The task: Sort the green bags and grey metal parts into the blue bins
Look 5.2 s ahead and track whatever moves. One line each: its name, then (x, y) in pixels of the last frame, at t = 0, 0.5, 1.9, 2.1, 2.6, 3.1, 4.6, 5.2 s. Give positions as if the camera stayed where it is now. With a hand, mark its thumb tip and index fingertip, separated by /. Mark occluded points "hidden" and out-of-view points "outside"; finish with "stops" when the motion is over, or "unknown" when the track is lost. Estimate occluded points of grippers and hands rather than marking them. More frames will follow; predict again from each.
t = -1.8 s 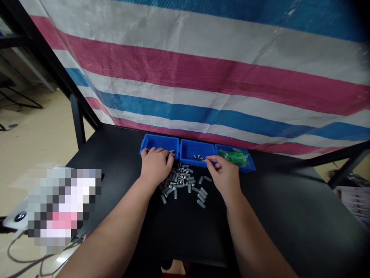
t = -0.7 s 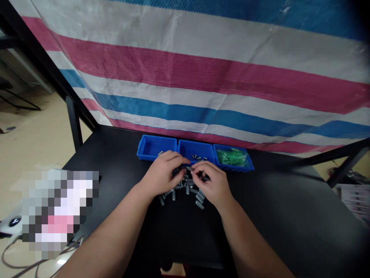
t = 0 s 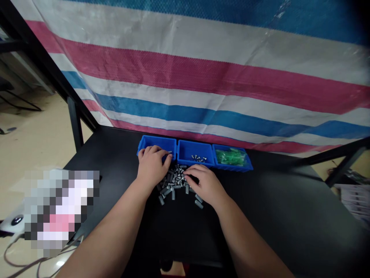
grey metal sleeve: hidden hidden (185, 169) (176, 156) hidden hidden hidden hidden
small silver screw: (184, 174) (193, 159) hidden hidden hidden hidden hidden hidden
small silver screw: hidden hidden hidden hidden (181, 179) (185, 178) (198, 163) hidden
left hand: (171, 154)/(170, 155) (171, 155)/(171, 156) (185, 172)/(191, 171) (174, 160)/(176, 158) (168, 156)/(171, 155) (167, 155)/(170, 153) (169, 157)/(170, 157) (168, 156)/(169, 157)
right hand: (187, 175)/(182, 173) (195, 168)/(192, 161) (192, 173)/(190, 172) (186, 176)/(185, 173) (183, 180)/(181, 176) (187, 177)/(183, 176) (200, 164)/(197, 161) (205, 179)/(200, 176)

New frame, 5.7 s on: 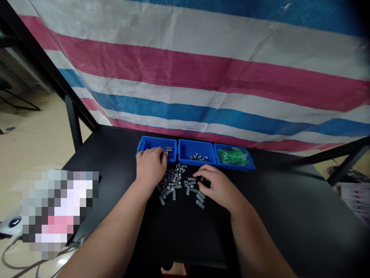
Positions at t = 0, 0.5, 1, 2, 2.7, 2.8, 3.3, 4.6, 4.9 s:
grey metal sleeve: hidden (206, 178) (206, 180) (205, 179) (202, 171) (201, 170) (198, 164) (196, 168) hidden
small silver screw: (202, 178) (202, 177) (203, 177) (201, 179) (199, 158) (200, 157) hidden hidden hidden
left hand: (165, 153)/(165, 155) (165, 154)/(167, 155) (166, 154)/(168, 155) (166, 154)/(168, 155) (166, 154)/(168, 156) (167, 154)/(168, 154) (184, 162)/(186, 158) (190, 168)/(192, 163) (167, 150)/(165, 151)
right hand: (200, 182)/(192, 178) (201, 179)/(195, 175) (205, 181)/(199, 173) (202, 181)/(199, 178) (205, 160)/(198, 157) (206, 159)/(199, 156) (195, 167)/(200, 162) (214, 162)/(199, 154) (198, 187)/(198, 181)

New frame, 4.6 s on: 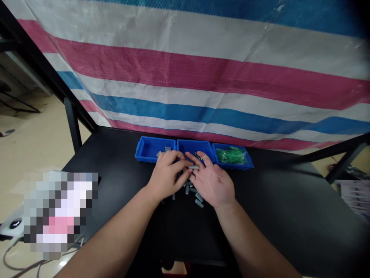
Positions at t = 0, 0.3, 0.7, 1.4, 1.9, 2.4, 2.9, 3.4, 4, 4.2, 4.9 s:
bunch of grey metal sleeves: (199, 199) (199, 199) (202, 189) (206, 172) (195, 174) (202, 170) (197, 176) (200, 176) (202, 167) (196, 173) hidden
left hand: (188, 168)/(190, 163) (165, 151)/(164, 151) (164, 153)/(165, 153) (180, 162)/(183, 160) (194, 180)/(195, 173) (159, 149)/(159, 148) (192, 178)/(192, 169) (164, 149)/(163, 148) (166, 152)/(165, 148) (187, 171)/(191, 163) (162, 151)/(162, 150)
right hand: (212, 162)/(197, 154) (196, 187)/(196, 180) (202, 196)/(199, 187) (199, 173)/(198, 170) (194, 169)/(193, 169) (201, 174)/(198, 166) (195, 167)/(198, 175) (199, 176)/(196, 167) (198, 172)/(205, 173) (196, 173)/(199, 174) (200, 183)/(196, 178)

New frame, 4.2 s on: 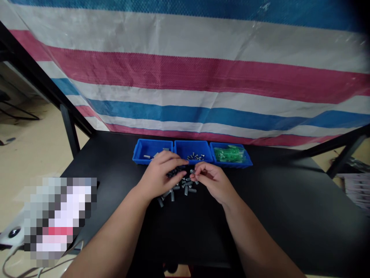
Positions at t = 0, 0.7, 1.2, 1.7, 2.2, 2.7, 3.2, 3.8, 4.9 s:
grey metal sleeve: (196, 181) (196, 180) (190, 172) (161, 154) hidden hidden hidden hidden hidden
small silver screw: hidden hidden hidden hidden hidden hidden (181, 183) (195, 161) hidden
left hand: (184, 172)/(188, 164) (159, 153)/(159, 152) (184, 173)/(188, 169) (162, 155)/(163, 151) (169, 159)/(174, 158) (188, 176)/(194, 175) (161, 156)/(164, 154) (171, 161)/(174, 156) (174, 166)/(178, 161)
right hand: (193, 174)/(197, 175) (199, 183)/(194, 178) (195, 176)/(196, 176) (194, 181)/(188, 176) (193, 184)/(191, 180) (191, 176)/(191, 174) (183, 184)/(180, 185) (198, 165)/(193, 164) (195, 187)/(192, 189)

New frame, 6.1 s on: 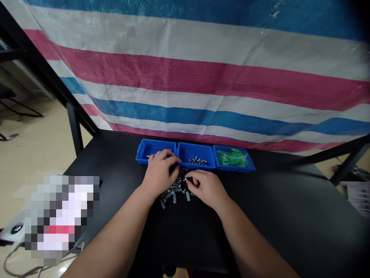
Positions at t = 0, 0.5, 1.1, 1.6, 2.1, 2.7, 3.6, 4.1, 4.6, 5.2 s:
grey metal sleeve: (197, 186) (197, 186) (193, 176) (165, 157) hidden hidden hidden hidden hidden hidden
grey metal sleeve: (194, 194) (194, 194) (194, 194) (194, 194) (193, 179) (165, 158) hidden hidden hidden hidden
small silver screw: (186, 179) (201, 164) hidden hidden hidden hidden hidden hidden hidden hidden
small silver screw: hidden hidden hidden hidden hidden hidden hidden (180, 178) (201, 161) hidden
left hand: (177, 167)/(181, 162) (177, 167)/(181, 162) (184, 172)/(190, 167) (171, 158)/(171, 158) (191, 182)/(198, 176) (169, 158)/(171, 156) (161, 154)/(162, 153) (163, 156)/(164, 155) stops
right hand: (189, 180)/(186, 178) (202, 167)/(203, 169) (197, 178)/(195, 176) (194, 197)/(193, 188) (194, 182)/(197, 179) (191, 176)/(189, 171) (202, 164)/(200, 161) (185, 180)/(179, 174) (204, 164)/(200, 161) (183, 183)/(178, 182)

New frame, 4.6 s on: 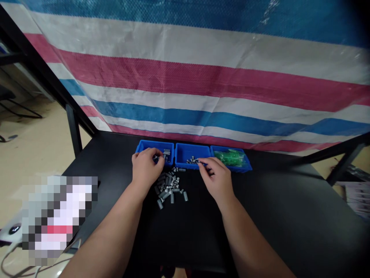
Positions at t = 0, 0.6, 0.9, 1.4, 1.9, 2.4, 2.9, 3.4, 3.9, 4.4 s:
small silver screw: hidden (178, 182) (180, 180) (198, 160) hidden hidden hidden hidden hidden hidden
small silver screw: hidden hidden hidden hidden hidden (174, 184) (179, 180) (199, 161) hidden hidden
right hand: (201, 164)/(197, 162) (180, 183)/(176, 182) (184, 181)/(179, 183) (202, 164)/(198, 163) (195, 168)/(192, 167) (177, 189)/(171, 180) (183, 182)/(178, 181) (203, 162)/(200, 161) (198, 166)/(195, 165) (187, 178)/(184, 175)

